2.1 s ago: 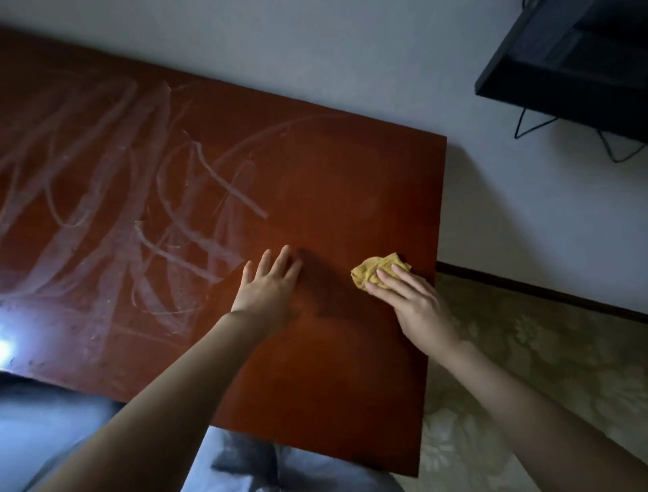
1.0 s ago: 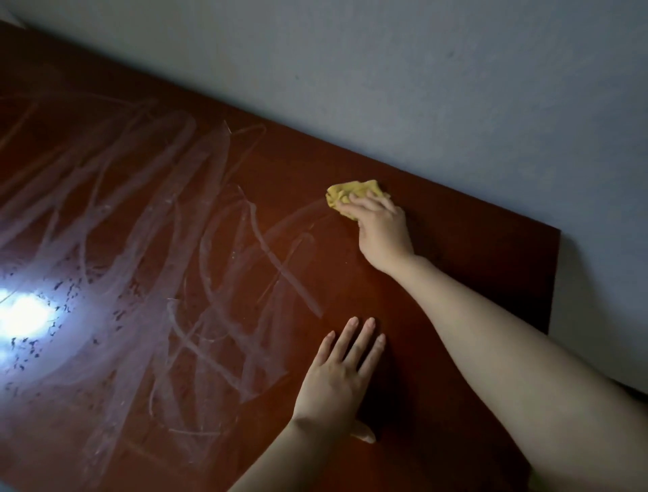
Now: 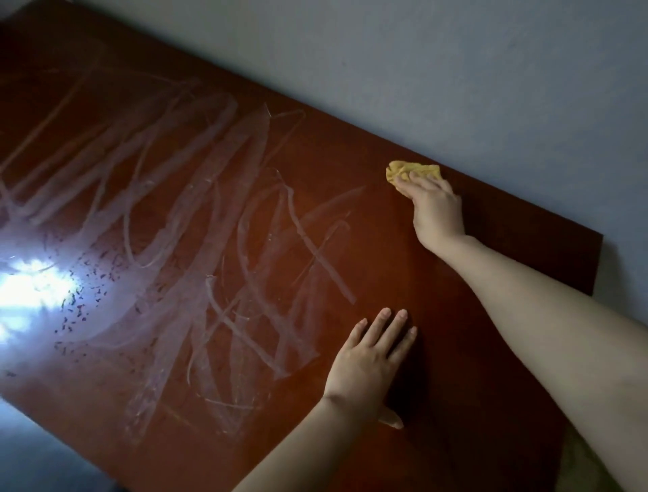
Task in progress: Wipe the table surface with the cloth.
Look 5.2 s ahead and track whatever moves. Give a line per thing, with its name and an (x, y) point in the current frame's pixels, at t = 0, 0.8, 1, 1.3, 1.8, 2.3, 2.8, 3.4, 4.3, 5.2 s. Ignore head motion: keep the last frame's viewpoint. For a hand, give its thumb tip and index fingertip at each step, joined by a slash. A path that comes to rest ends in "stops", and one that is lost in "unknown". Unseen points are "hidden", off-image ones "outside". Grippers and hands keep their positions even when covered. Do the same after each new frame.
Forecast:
yellow cloth: (413, 175) (389, 287) (435, 299) (489, 235) (451, 175) (450, 302) (471, 249) (344, 307) (373, 281) (316, 466)
left hand: (402, 413)/(417, 318) (387, 423)/(407, 344) (388, 422)/(414, 339) (386, 398)/(437, 316) (384, 394)/(442, 314) (388, 394)/(430, 319) (357, 491)/(347, 399) (253, 487)/outside (268, 457)/outside (226, 450)/(144, 491)
right hand: (422, 199)/(397, 174) (412, 313)/(375, 301) (463, 326)/(424, 311) (504, 269)/(478, 243) (447, 205)/(430, 172) (461, 344)/(432, 311) (476, 283)/(455, 242) (363, 341)/(322, 310) (391, 315)/(354, 277) (364, 484)/outside

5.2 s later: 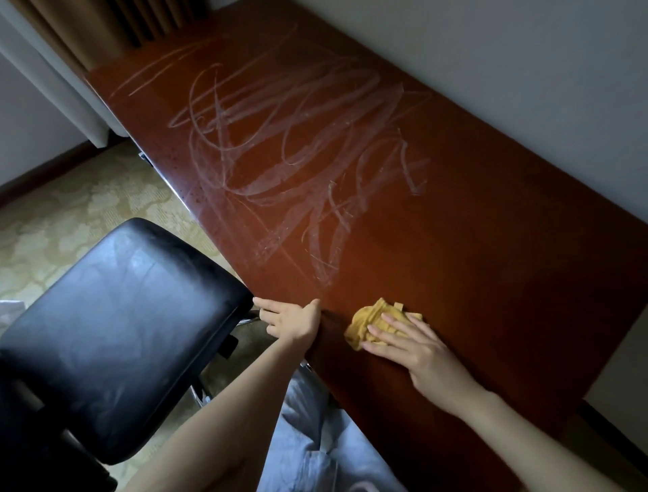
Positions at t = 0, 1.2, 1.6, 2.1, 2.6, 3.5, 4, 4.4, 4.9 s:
yellow cloth: (378, 324) (320, 312) (405, 306) (382, 225) (291, 284) (263, 289) (276, 295) (391, 396) (502, 410)
left hand: (312, 299)/(251, 304) (291, 324)/(277, 291) (278, 306)/(270, 290) (261, 309)/(263, 283) (259, 322)/(246, 282) (245, 319)/(240, 299) (253, 323)/(242, 302) (303, 329)/(286, 298) (346, 327)/(345, 294)
right hand: (409, 354)/(364, 339) (337, 334)/(298, 328) (440, 321)/(397, 318) (393, 247)/(365, 221) (312, 301)/(274, 294) (287, 295)/(249, 301) (287, 329)/(255, 304) (413, 437)/(371, 410) (509, 463)/(491, 410)

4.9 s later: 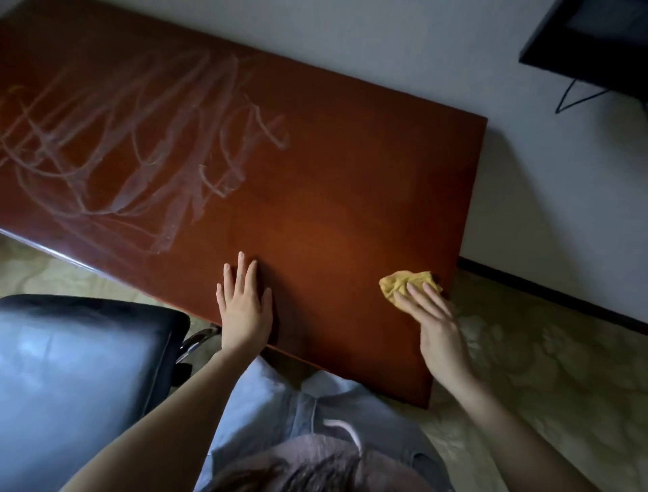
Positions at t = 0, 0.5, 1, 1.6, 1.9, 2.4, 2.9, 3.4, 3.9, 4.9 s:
yellow cloth: (409, 287) (387, 227) (212, 255) (229, 161) (157, 222) (235, 207) (266, 159) (249, 245) (296, 164) (254, 181)
left hand: (264, 285)/(252, 257) (184, 276)/(167, 238) (161, 279)/(76, 251) (165, 281)/(78, 250) (165, 282)/(79, 251) (163, 282)/(79, 249) (156, 272)/(78, 247) (225, 250)/(197, 193) (236, 245)/(219, 175) (230, 253)/(220, 176)
right hand: (428, 322)/(400, 291) (373, 252)/(375, 217) (228, 285)/(200, 267) (240, 186)/(211, 157) (165, 242)/(147, 242) (271, 219)/(225, 214) (272, 188)/(252, 156) (268, 264)/(234, 262) (326, 184)/(285, 168) (265, 201)/(235, 185)

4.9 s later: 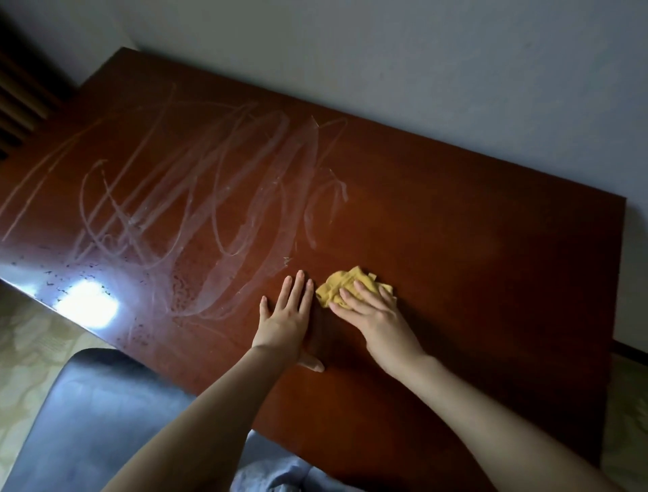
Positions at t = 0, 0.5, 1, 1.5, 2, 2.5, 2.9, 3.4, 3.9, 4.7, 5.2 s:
yellow cloth: (349, 288) (394, 223) (357, 171) (344, 251) (365, 317) (407, 261) (393, 230) (388, 226) (385, 163) (402, 259) (465, 177)
left hand: (322, 373)/(308, 276) (322, 374)/(307, 277) (323, 372)/(306, 277) (320, 369)/(306, 275) (321, 371)/(306, 275) (322, 370)/(307, 276) (323, 369)/(306, 274) (339, 350)/(335, 259) (340, 350)/(339, 259) (355, 301)/(359, 239) (369, 293)/(370, 210)
right hand: (362, 313)/(328, 292) (425, 247)/(381, 225) (369, 189)/(341, 168) (367, 273)/(325, 255) (383, 325)/(387, 296) (424, 244)/(429, 236) (374, 254)/(370, 243) (380, 256)/(365, 230) (366, 176)/(360, 160) (399, 289)/(383, 267) (453, 194)/(448, 176)

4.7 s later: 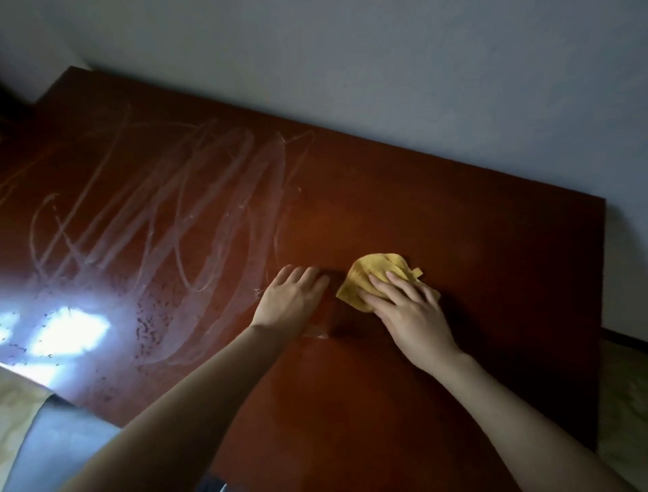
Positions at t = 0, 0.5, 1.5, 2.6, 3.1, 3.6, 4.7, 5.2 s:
yellow cloth: (380, 281) (440, 188) (409, 242) (325, 194) (385, 240) (347, 205) (333, 199) (295, 192)
left hand: (333, 332)/(333, 264) (348, 319)/(343, 231) (346, 319)/(344, 230) (346, 318)/(344, 232) (316, 368)/(307, 289) (286, 397)/(262, 316) (280, 373)/(273, 312) (278, 364)/(271, 314)
right hand: (379, 314)/(361, 291) (430, 207)/(424, 187) (403, 273)/(394, 243) (334, 214)/(309, 198) (394, 264)/(372, 243) (352, 228)/(329, 203) (346, 224)/(321, 195) (295, 212)/(276, 189)

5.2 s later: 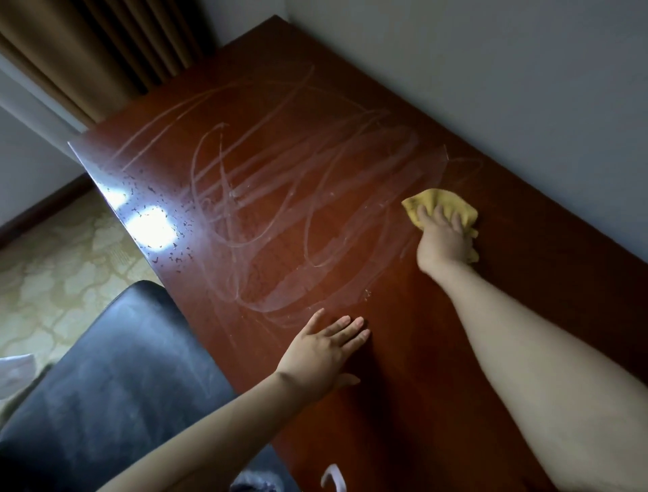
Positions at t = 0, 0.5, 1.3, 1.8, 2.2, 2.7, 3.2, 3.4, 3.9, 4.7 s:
yellow cloth: (441, 214) (396, 306) (430, 247) (328, 303) (328, 386) (367, 311) (327, 262) (280, 296) (289, 431) (205, 311)
left hand: (362, 373)/(372, 322) (359, 380)/(367, 330) (290, 401)/(220, 329) (287, 401)/(218, 329) (270, 419)/(223, 330) (269, 419)/(221, 330) (254, 412)/(222, 333) (245, 408)/(218, 343) (203, 400)/(214, 344) (153, 412)/(150, 363)
right hand: (432, 233)/(421, 202) (397, 335)/(373, 297) (425, 271)/(410, 233) (321, 332)/(307, 291) (346, 424)/(298, 396) (400, 332)/(348, 312) (328, 289)/(304, 252) (291, 320)/(257, 290) (316, 457)/(278, 457) (235, 319)/(184, 322)

